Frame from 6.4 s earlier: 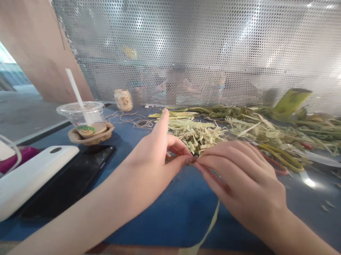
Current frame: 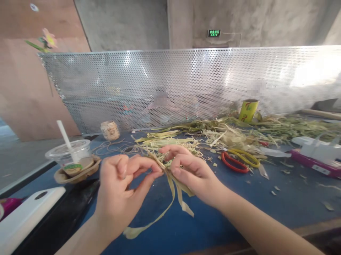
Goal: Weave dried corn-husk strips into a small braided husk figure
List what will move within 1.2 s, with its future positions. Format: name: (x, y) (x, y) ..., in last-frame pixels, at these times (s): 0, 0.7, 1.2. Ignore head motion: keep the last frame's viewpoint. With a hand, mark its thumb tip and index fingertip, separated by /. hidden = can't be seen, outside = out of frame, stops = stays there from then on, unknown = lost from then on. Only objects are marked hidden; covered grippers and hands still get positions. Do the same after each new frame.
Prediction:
small knotted corn-husk figure: (167, 172) (163, 165) (151, 161)
left hand: (158, 167)/(140, 175) (154, 160)/(139, 154) (138, 158)/(121, 162)
right hand: (172, 167)/(177, 179) (163, 157)/(172, 167) (152, 154)/(153, 166)

